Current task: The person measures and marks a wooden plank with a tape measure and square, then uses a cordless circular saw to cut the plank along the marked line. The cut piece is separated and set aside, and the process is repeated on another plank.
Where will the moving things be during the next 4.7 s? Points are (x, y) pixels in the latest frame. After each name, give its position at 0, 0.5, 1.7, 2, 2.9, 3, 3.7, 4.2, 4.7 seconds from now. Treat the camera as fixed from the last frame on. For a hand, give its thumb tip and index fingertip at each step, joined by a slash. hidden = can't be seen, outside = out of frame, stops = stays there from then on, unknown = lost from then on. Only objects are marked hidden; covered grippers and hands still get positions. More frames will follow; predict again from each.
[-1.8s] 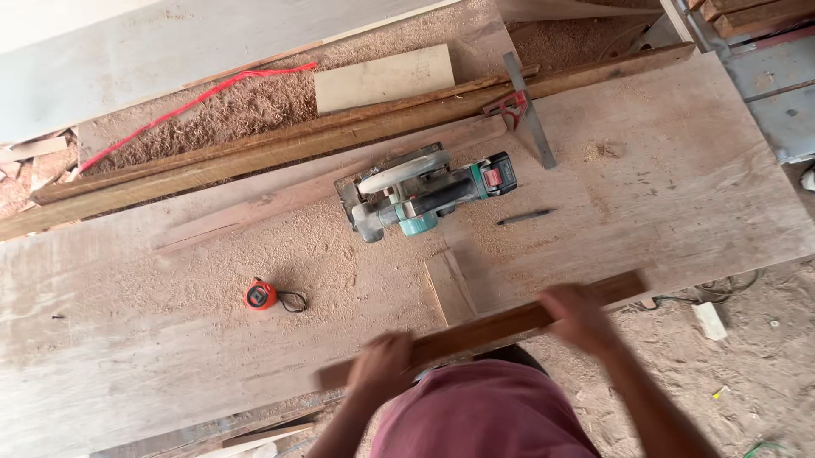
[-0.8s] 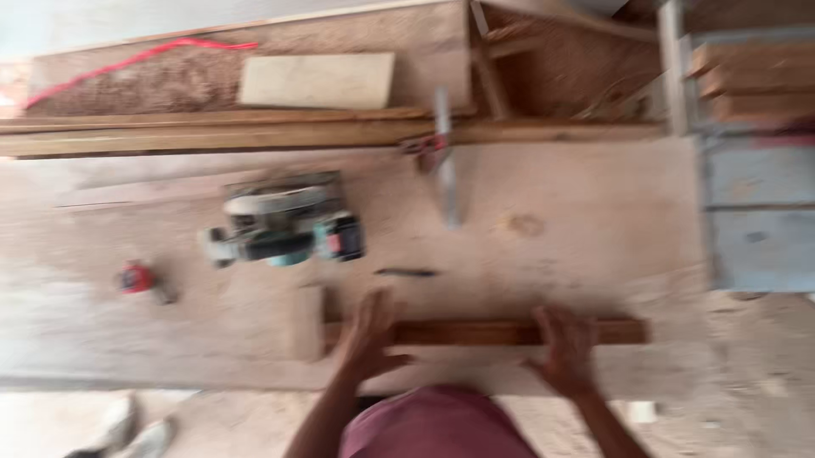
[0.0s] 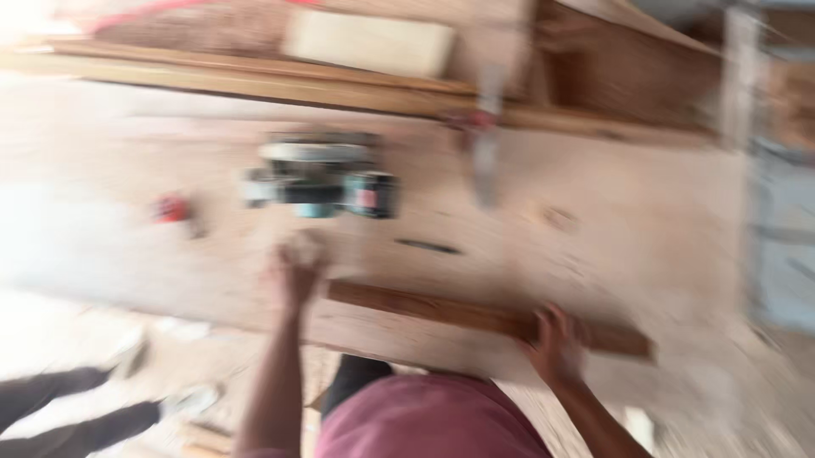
short dark wooden plank: (486, 318) (422, 308) (354, 294) (354, 294) (354, 294) (354, 294) (354, 294) (354, 294) (375, 296)
long brown wooden plank: (267, 66) (267, 66) (267, 66) (267, 66) (318, 47) (326, 34) (288, 148) (104, 114) (31, 117)
small pale wood block: (301, 258) (266, 250) stops
left hand: (336, 264)/(312, 220) (342, 300)/(344, 276) (244, 238)/(243, 243) (250, 294)/(234, 284) (296, 252)/(300, 260) (310, 220)/(313, 227) (292, 136)/(299, 136) (121, 160)/(131, 147) outside/(7, 145)
right hand: (510, 334)/(535, 302) (466, 324)/(481, 291) (396, 202)/(404, 202) (437, 95)/(459, 66) (415, 39)/(448, 45) (406, 24)/(445, 29) (358, 206)/(384, 186) (253, 280)/(273, 247) (244, 284)/(273, 248)

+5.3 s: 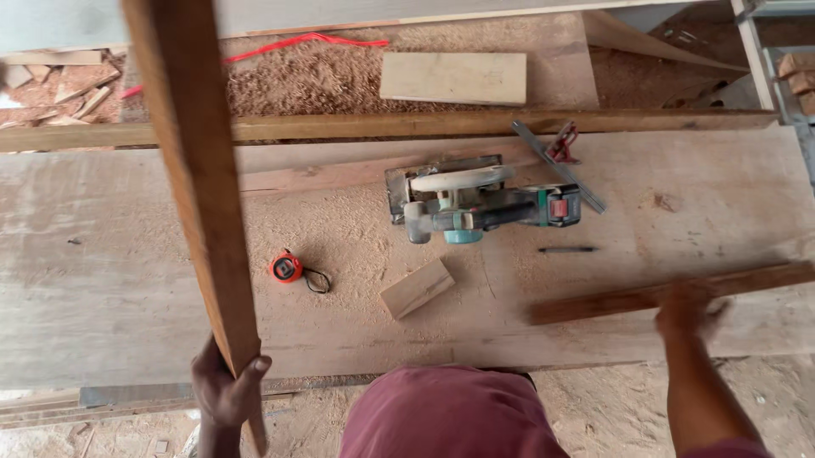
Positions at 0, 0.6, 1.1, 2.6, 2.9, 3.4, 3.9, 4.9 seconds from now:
short dark wooden plank: (675, 294) (723, 291) stops
long brown wooden plank: (204, 191) (482, 362) (325, 362) (323, 345) stops
orange tape measure: (287, 267) (287, 267) (287, 267) (377, 298) (485, 380) (433, 380) (359, 357) (355, 348)
left hand: (267, 354)/(252, 338) (343, 399)/(329, 357) (238, 373)/(232, 336) (390, 296)/(381, 287) (497, 396)/(477, 380) (428, 381)/(423, 382) (362, 349)/(349, 360) (365, 338)/(357, 340)
right hand: (653, 279)/(677, 256) outside (549, 354)/(542, 360) (500, 342)/(510, 306) (493, 376)/(485, 363) (665, 337)/(657, 338) (590, 324)/(588, 329) (588, 318)/(599, 323)

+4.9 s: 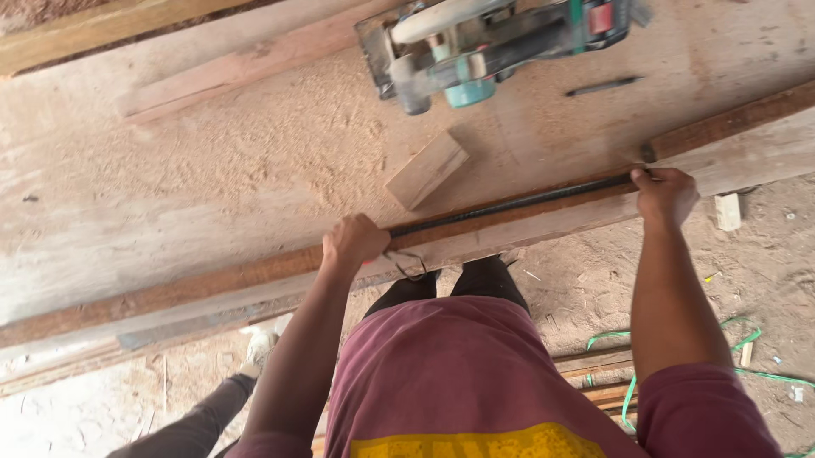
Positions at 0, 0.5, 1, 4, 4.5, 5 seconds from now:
orange tape measure: (367, 248) (249, 290) (240, 282) (256, 267) (272, 256) (279, 263)
combination square with red head: hidden hidden hidden hidden (339, 243) (333, 162)
black pen: (602, 85) (602, 85) (602, 85) hidden (402, 207) (377, 194)
left hand: (375, 235)/(368, 238) (277, 272)/(275, 274) (263, 267)/(242, 291) (249, 268)/(250, 269) (257, 259)/(260, 258) (262, 260)/(268, 273)

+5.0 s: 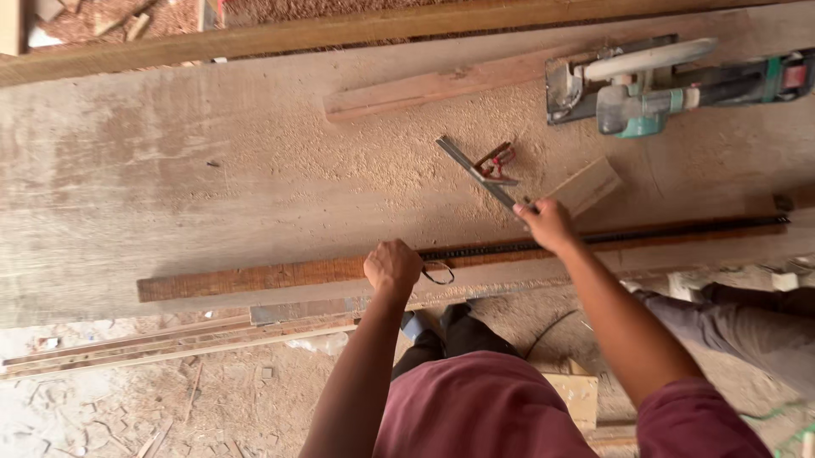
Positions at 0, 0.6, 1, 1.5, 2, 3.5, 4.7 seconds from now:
combination square with red head: (488, 176) (459, 169) (463, 163) (503, 303) (496, 332) (476, 311) (473, 292)
black pen: (532, 206) (517, 160) (507, 131) (536, 223) (568, 323) hidden hidden
right hand: (504, 199)/(515, 218) (481, 172)/(458, 133) (473, 171)/(462, 130) (510, 303)/(510, 256) (502, 333)/(507, 292) (478, 321)/(490, 278) (477, 296)/(487, 266)

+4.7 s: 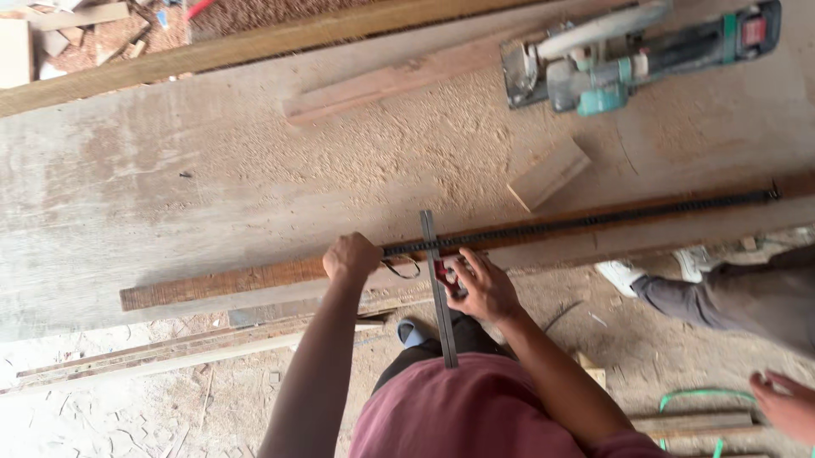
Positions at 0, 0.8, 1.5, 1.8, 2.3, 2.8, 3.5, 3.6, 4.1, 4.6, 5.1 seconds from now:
combination square with red head: (441, 284) (440, 279) (442, 284) (450, 283) (456, 280) stops
black pen: hidden (492, 266) (473, 262) (480, 259) hidden hidden hidden hidden hidden hidden hidden
right hand: (446, 287)/(453, 257) (448, 307)/(453, 261) (453, 301)/(458, 263) (458, 293)/(462, 259) (461, 291)/(455, 250) (461, 295)/(453, 253) (461, 292)/(457, 249) (461, 294)/(458, 250) (465, 296)/(452, 253) stops

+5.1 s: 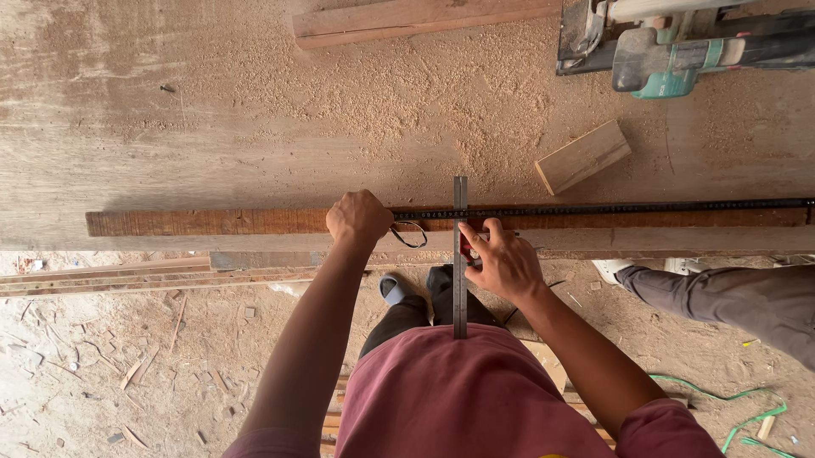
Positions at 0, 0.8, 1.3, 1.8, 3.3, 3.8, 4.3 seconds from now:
orange tape measure: (369, 218) (337, 287) (376, 271) (382, 281) (370, 167) (373, 175) (373, 175)
left hand: (370, 216)/(372, 226) (352, 253)/(360, 268) (373, 238)/(388, 245) (378, 251)/(391, 234) (396, 182)/(389, 156) (428, 213)/(417, 181) (439, 232)/(459, 214)
right hand: (467, 273)/(462, 223) (467, 260)/(459, 214) (468, 255)/(459, 210) (466, 258)/(459, 213) (464, 266)/(456, 218) stops

